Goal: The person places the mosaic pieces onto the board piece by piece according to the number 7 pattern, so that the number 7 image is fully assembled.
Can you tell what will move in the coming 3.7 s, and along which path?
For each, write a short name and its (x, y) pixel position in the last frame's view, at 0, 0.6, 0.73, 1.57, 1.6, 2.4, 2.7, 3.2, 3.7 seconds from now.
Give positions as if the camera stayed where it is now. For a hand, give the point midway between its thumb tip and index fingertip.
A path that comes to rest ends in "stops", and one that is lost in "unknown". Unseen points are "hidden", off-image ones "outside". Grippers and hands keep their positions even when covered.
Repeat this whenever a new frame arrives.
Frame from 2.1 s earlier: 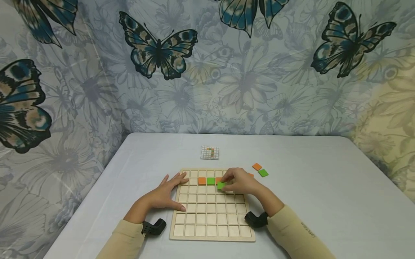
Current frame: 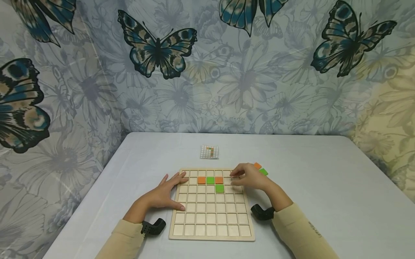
orange square mosaic tile: hidden hidden hidden (249, 175) (249, 175) (249, 175) (249, 174) (244, 175) (236, 178)
right hand: (236, 181) (249, 175) (251, 174) (257, 178) (257, 178) (256, 178) (256, 176) (250, 177) (242, 181)

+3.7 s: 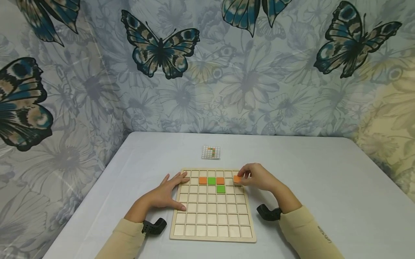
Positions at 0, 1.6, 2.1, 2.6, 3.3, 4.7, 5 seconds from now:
orange square mosaic tile: (237, 179) (221, 197) stops
right hand: (244, 182) (228, 199) (227, 200) (236, 190) (257, 175) (270, 174) (270, 177)

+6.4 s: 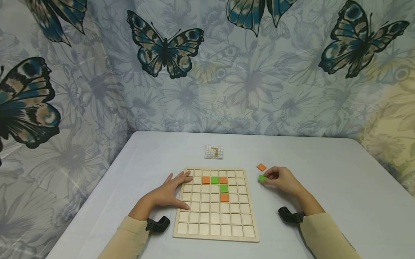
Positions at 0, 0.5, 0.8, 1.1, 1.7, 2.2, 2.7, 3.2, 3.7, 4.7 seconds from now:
green square mosaic tile: (263, 178) (254, 180) (249, 183) (243, 186) (234, 193) (227, 198) (223, 202) (224, 206) stops
right hand: (269, 180) (260, 183) (255, 186) (249, 189) (240, 195) (233, 201) (229, 204) (230, 208) (230, 210) (246, 181)

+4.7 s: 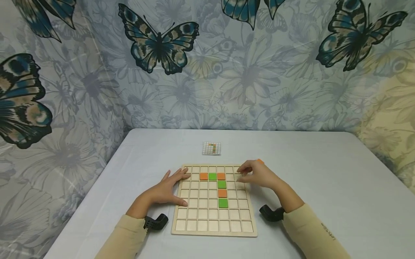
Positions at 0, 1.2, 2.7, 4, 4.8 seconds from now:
orange square mosaic tile: (260, 160) (258, 161) (253, 163) (234, 185) (223, 206)
right hand: (244, 177) (265, 159) (259, 164) (240, 187) (229, 208)

